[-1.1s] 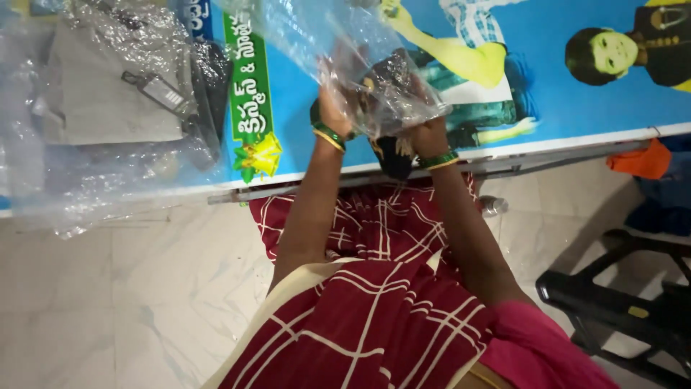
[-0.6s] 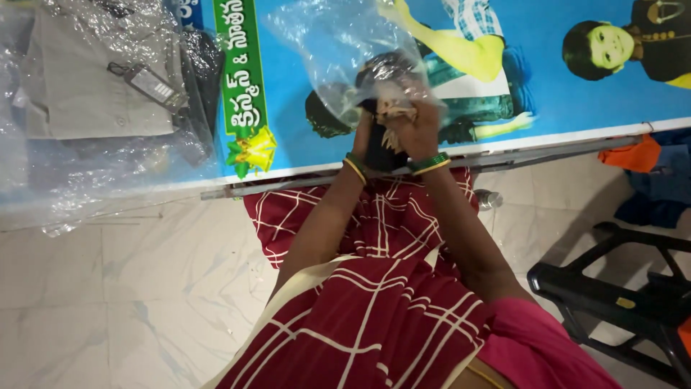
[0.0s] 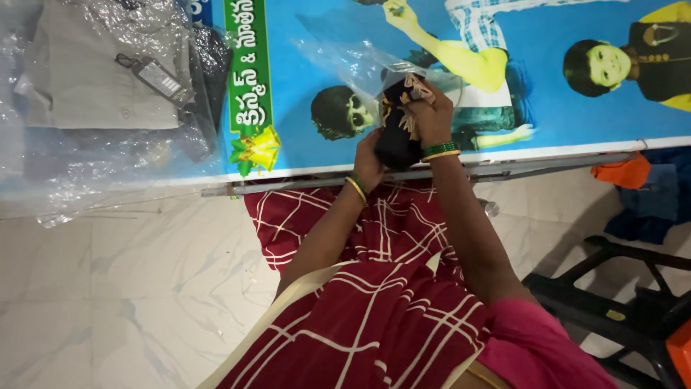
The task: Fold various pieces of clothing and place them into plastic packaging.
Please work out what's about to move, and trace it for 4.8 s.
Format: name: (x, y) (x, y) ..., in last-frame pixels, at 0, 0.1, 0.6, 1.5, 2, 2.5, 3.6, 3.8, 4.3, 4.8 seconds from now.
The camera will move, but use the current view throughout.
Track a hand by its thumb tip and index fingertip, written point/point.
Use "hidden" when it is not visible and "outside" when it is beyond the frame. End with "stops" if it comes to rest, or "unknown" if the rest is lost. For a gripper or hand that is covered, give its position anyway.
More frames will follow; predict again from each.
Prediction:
clear plastic bag: (378, 73) (377, 77) (356, 75) (365, 77) (354, 81) (369, 82) (367, 71) (365, 69) (364, 72) (348, 83)
folded black garment with tan print: (402, 119) (405, 116) (373, 115) (377, 117) (370, 114) (376, 118) (377, 103) (374, 98) (381, 106) (368, 110)
left hand: (380, 134)/(391, 125) (395, 147)/(395, 136) (379, 152)/(354, 135) (376, 125)/(380, 116) (384, 139)/(384, 135) (384, 134)/(386, 133) (375, 136)/(378, 117) (356, 128)/(350, 102) (356, 116)/(361, 108) (352, 138)/(362, 120)
right hand: (412, 103)/(418, 78) (414, 98)/(420, 78) (375, 142)/(373, 120) (391, 117)/(394, 103) (380, 121)/(389, 97) (398, 137)/(400, 114) (369, 140)/(366, 117) (368, 147)/(365, 122) (383, 130)/(377, 114) (368, 155)/(362, 131)

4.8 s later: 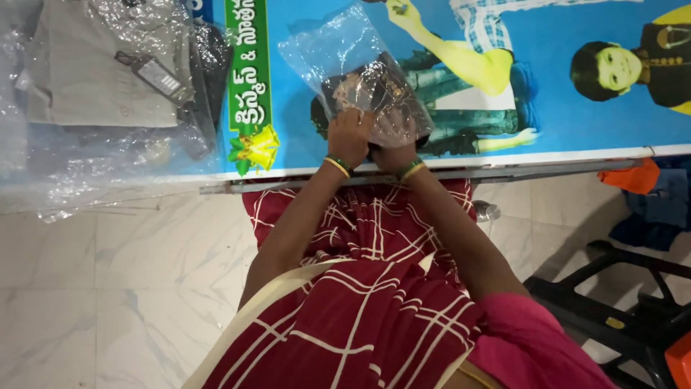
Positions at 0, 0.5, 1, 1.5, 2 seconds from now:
clear plastic bag: (356, 73) (353, 77) (361, 91) (382, 164) (377, 97)
folded black garment with tan print: (376, 103) (374, 104) (377, 129) (371, 175) (362, 91)
left hand: (360, 130)/(370, 112) (357, 145)/(333, 125) (344, 121)/(338, 113) (327, 132)/(319, 140) (314, 103)/(319, 93)
right hand: (375, 148)/(369, 124) (423, 131)/(445, 102) (422, 116)/(416, 123) (450, 138)/(451, 147) (457, 94)/(454, 91)

